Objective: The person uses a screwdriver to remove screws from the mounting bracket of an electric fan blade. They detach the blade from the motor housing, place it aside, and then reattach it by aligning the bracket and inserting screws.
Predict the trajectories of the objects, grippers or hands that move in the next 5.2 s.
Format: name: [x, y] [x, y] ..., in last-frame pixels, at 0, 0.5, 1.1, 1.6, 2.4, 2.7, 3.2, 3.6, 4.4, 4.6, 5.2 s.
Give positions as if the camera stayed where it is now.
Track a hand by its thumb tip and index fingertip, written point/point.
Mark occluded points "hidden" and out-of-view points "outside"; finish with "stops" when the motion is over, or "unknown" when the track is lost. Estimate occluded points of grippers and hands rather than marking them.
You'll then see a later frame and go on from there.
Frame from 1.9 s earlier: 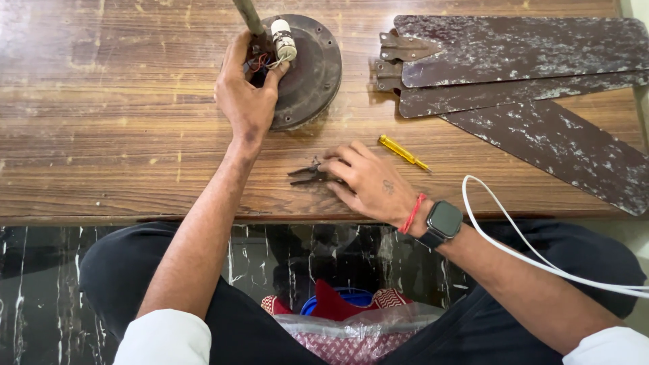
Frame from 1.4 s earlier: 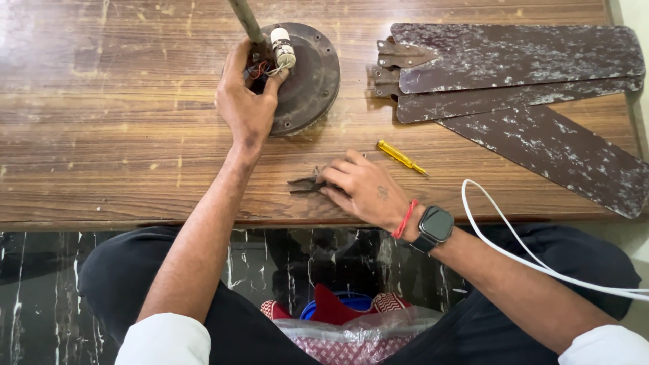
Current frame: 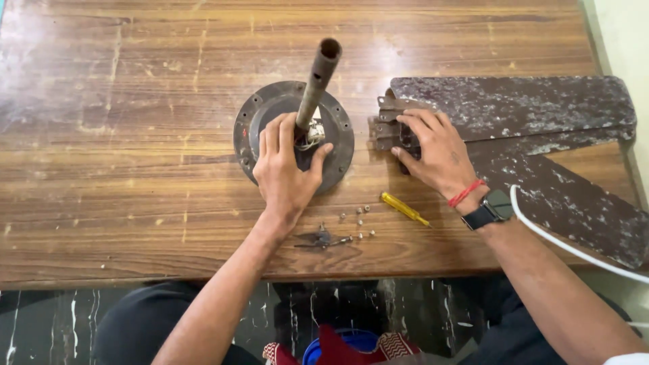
worn brown fan blade: [509, 107] [509, 107] [511, 119] [512, 127] [488, 135] [490, 147] stops
left hand: [326, 145]/[295, 114] [326, 150]/[302, 119] [330, 158]/[307, 122] [326, 156]/[311, 118] [338, 159]/[302, 117] [338, 160]/[305, 117] [342, 163]/[312, 120] [347, 166]/[314, 124] [348, 161]/[300, 126] [349, 162]/[324, 141] [350, 178]/[353, 157]
right hand: [396, 152]/[400, 119] [395, 158]/[396, 124] [405, 145]/[400, 103] [403, 148]/[395, 117] [374, 161]/[368, 129] [372, 162]/[367, 132] [371, 165]/[366, 133] [373, 166]/[368, 134] stops

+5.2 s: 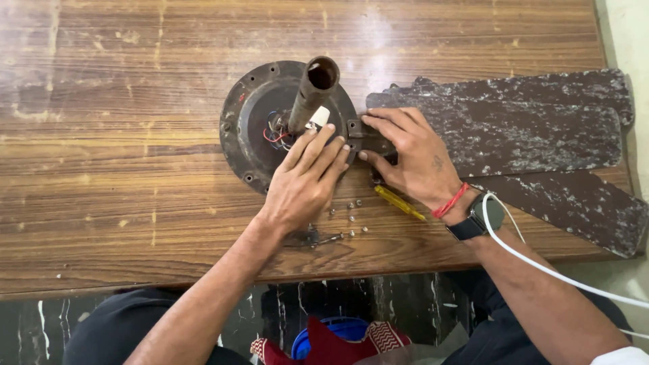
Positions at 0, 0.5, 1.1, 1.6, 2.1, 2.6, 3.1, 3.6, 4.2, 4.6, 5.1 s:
left hand: [341, 169]/[344, 146] [331, 172]/[343, 146] [331, 174]/[343, 148] [330, 171]/[342, 149] [331, 171]/[343, 148] [331, 171]/[343, 148] [330, 170]/[345, 148] [329, 150]/[271, 122] [324, 147]/[264, 110] [317, 143]/[278, 109] [323, 142]/[284, 102]
right hand: [364, 158]/[365, 120] [364, 158]/[369, 121] [365, 159]/[369, 123] [365, 158]/[367, 123] [364, 157]/[364, 121] [364, 157]/[366, 122] [363, 158]/[366, 120] [364, 154]/[370, 120] [369, 145]/[378, 111] stops

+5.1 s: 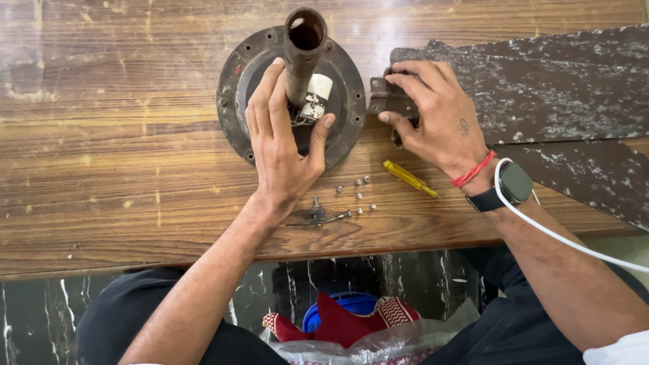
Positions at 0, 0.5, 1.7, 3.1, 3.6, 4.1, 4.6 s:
ceiling fan motor housing with downrod: [292, 100] [293, 98] [289, 101] [265, 84] [270, 83] stops
worn brown fan blade: [518, 99] [520, 101] [534, 100] [592, 96] stops
left hand: [331, 113]/[286, 68] [335, 112]/[289, 62] [295, 94]/[290, 92] [230, 47]/[265, 48] [257, 55]/[275, 32] stops
right hand: [381, 118]/[391, 80] [380, 120]/[389, 82] [394, 113]/[402, 75] [394, 126]/[409, 78] [391, 130]/[406, 79] stops

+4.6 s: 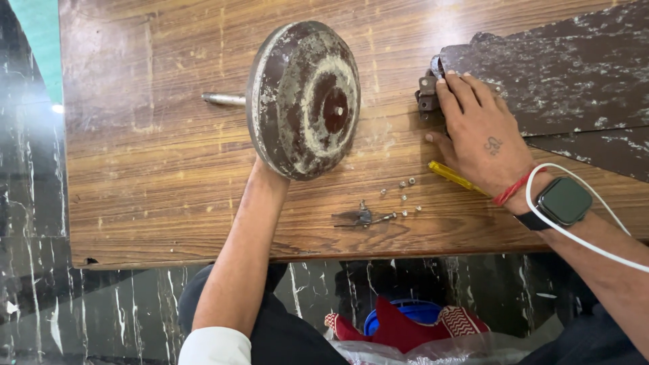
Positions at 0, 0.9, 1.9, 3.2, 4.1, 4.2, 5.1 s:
ceiling fan motor housing with downrod: [303, 100] [305, 99] [309, 93] [311, 91] stops
left hand: [290, 81]/[305, 58] [293, 79]/[309, 55] [248, 79]/[313, 53] stops
right hand: [429, 137]/[442, 84] [432, 135]/[447, 82] [432, 129]/[445, 72] [435, 127]/[448, 69] stops

